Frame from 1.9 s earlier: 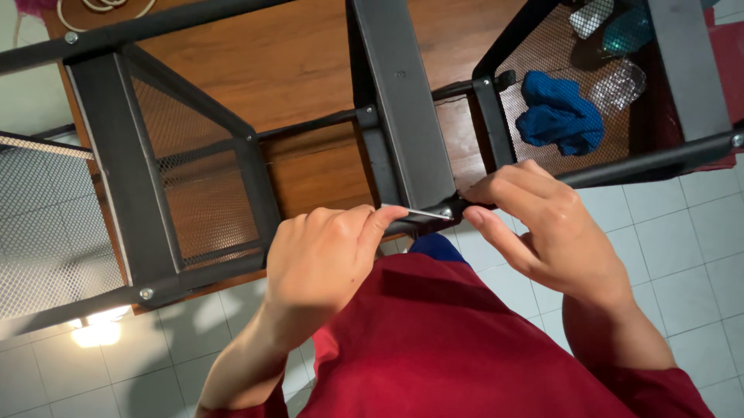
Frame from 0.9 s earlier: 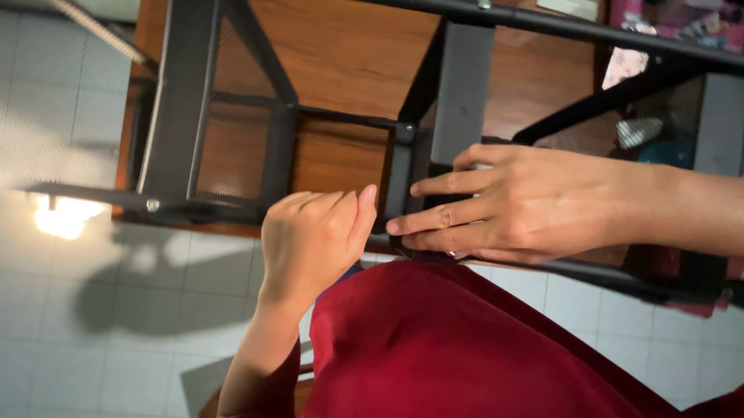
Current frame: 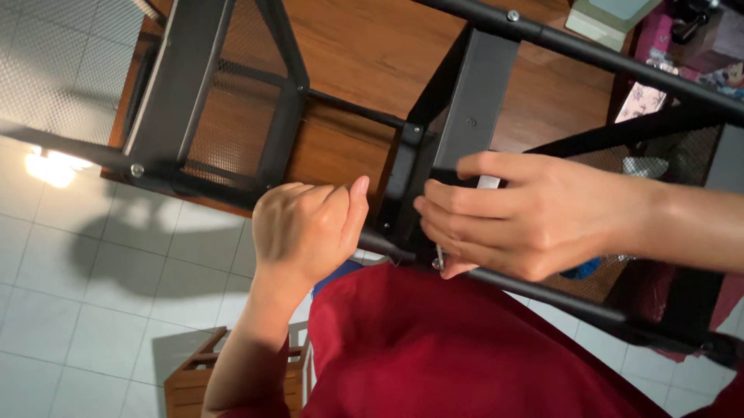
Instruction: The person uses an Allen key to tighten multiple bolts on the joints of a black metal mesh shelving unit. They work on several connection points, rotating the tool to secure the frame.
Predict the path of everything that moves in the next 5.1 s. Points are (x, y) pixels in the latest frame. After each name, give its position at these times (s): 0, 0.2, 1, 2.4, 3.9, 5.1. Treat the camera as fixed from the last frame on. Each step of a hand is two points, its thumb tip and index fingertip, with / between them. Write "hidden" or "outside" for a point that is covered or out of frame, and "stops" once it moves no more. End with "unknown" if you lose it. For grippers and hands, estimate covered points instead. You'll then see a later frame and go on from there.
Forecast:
silver Allen key: (439, 253) (449, 249) (462, 252) (444, 250) (440, 248) (415, 246)
black metal mesh shelving unit: (467, 134) (468, 128) (463, 120) (453, 112) (454, 98) (430, 112)
left hand: (363, 182)/(339, 222) (364, 180)/(337, 221) (363, 166)/(333, 207) (404, 234)/(364, 213) (429, 267)/(383, 185) (433, 265)/(370, 206)
right hand: (443, 260)/(429, 215) (449, 258)/(453, 213) (446, 257)/(488, 255) (435, 250)/(464, 272) (545, 229)/(575, 229) (469, 240)/(516, 251)

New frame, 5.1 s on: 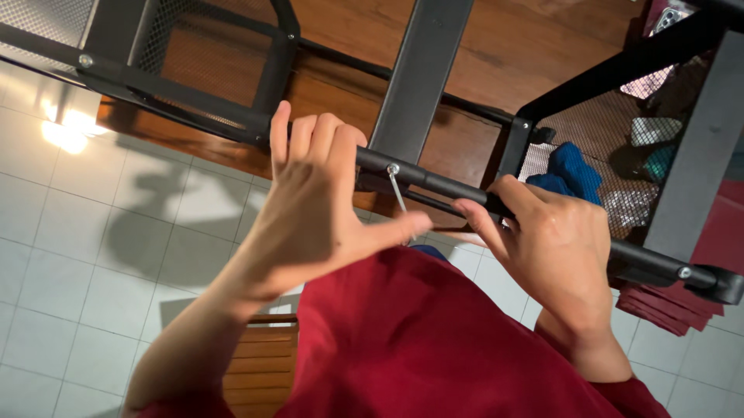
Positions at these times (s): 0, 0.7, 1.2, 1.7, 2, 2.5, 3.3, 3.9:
silver Allen key: (400, 202) (397, 198) (391, 197) (377, 193) (378, 196) (376, 193) (402, 204) (403, 207)
black metal mesh shelving unit: (423, 64) (423, 66) (420, 68) (419, 68) (419, 66) (417, 61) (447, 65) (447, 56)
left hand: (419, 225)/(357, 161) (417, 220)/(359, 163) (409, 222)/(360, 160) (374, 221)/(359, 155) (377, 231)/(338, 149) (375, 226)/(356, 153) (396, 231)/(354, 130) (397, 230)/(353, 140)
right hand: (460, 205)/(507, 218) (457, 206)/(505, 215) (453, 206)/(502, 210) (454, 205)/(508, 218) (455, 206)/(513, 220) (459, 206)/(512, 217) (406, 218)/(436, 154) (408, 223)/(447, 173)

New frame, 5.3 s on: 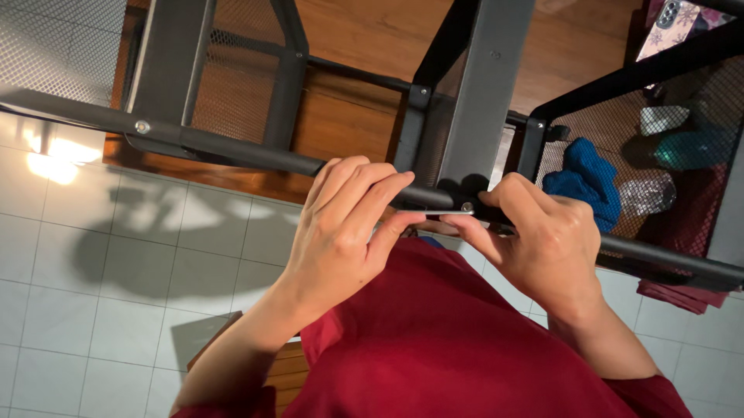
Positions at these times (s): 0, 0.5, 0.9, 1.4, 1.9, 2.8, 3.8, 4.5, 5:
silver Allen key: (439, 212) (442, 197) (448, 192) (452, 173) (446, 170) (578, 134) (601, 53) outside outside
black metal mesh shelving unit: (488, 81) (489, 80) (489, 79) (499, 73) (497, 62) (466, 72) (484, 91) (489, 104) (495, 92)
left hand: (414, 212)/(404, 178) (423, 189)/(400, 193) (429, 179)/(383, 188) (428, 191)/(390, 174) (425, 188)/(391, 172) (394, 199)/(464, 179) outside (490, 2)/outside (487, 1)/outside
right hand: (446, 218)/(498, 210) (451, 214)/(495, 215) (454, 221)/(492, 214) (471, 207)/(478, 170) (471, 197)/(476, 175) (593, 145)/(588, 140) (617, 41)/(612, 25) outside outside

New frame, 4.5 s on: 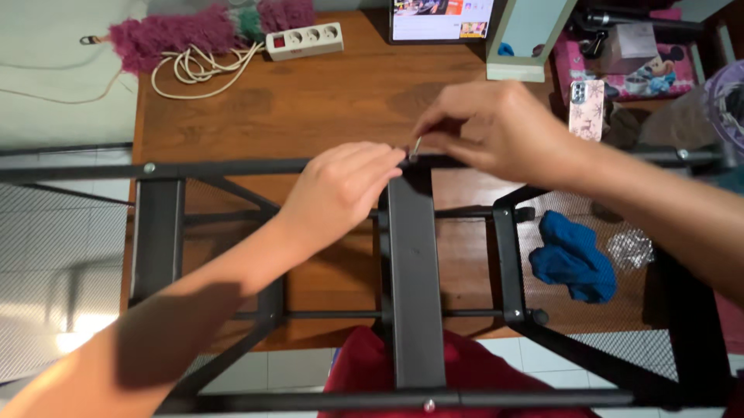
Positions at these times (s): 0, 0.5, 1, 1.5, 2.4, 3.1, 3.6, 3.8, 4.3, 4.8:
silver Allen key: (417, 145) (415, 149) (415, 149) (416, 150) (409, 149) (404, 145) (426, 155) (435, 159) (455, 169) hidden
left hand: (394, 176)/(393, 155) (391, 176)/(392, 160) (392, 176)/(391, 160) (393, 179)/(392, 162) (385, 184)/(387, 167) (384, 178)/(393, 151) (396, 175)/(419, 135) (386, 177)/(422, 139) (407, 181)/(416, 141) (408, 189)/(418, 142)
right hand: (427, 145)/(419, 127) (430, 158)/(425, 143) (428, 156)/(419, 142) (429, 156)/(423, 140) (449, 170)/(420, 150) (430, 173)/(414, 150) (426, 159)/(420, 152) (426, 155)/(424, 152) (429, 159)/(421, 155) (431, 162)/(451, 153)

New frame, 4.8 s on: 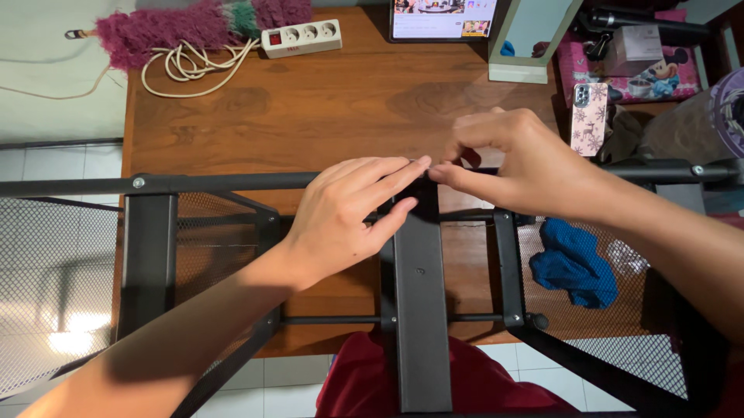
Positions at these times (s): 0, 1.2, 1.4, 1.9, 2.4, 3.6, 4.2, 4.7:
left hand: (413, 205)/(424, 159) (403, 200)/(418, 164) (402, 195)/(416, 160) (398, 180)/(411, 160) (399, 181)/(412, 160) (402, 178)/(405, 154) (409, 170)/(384, 156) (410, 174)/(384, 157)
right hand: (436, 178)/(457, 168) (446, 188)/(448, 158) (465, 196)/(445, 162) (465, 185)/(441, 159) (477, 178)/(442, 156) (460, 193)/(494, 175) (441, 167)/(453, 165) (479, 183)/(440, 126)

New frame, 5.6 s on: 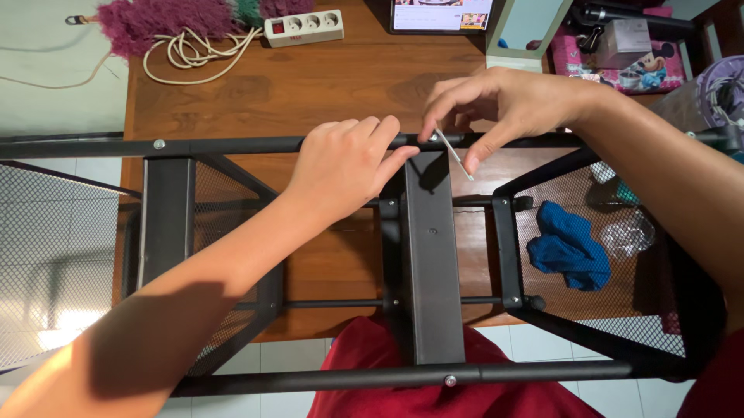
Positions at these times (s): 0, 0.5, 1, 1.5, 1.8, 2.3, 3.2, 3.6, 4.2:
silver Allen key: (452, 152) (439, 156) (411, 139) (420, 135) (412, 136) (407, 124) (420, 126) (413, 126) (418, 110)
left hand: (415, 154)/(385, 139) (414, 153)/(386, 140) (398, 156)/(381, 143) (399, 160)/(395, 138) (394, 152)/(386, 142) (391, 120)/(376, 141) (380, 108)/(367, 147) (375, 119)/(361, 146) (376, 122)/(356, 151)
right hand: (468, 175)/(428, 144) (444, 177)/(435, 138) (398, 154)/(447, 127) (408, 148)/(454, 128) (421, 119)/(442, 125) (416, 118)/(424, 119) (424, 115)/(403, 127) (405, 122)/(393, 124) (414, 95)/(413, 104)

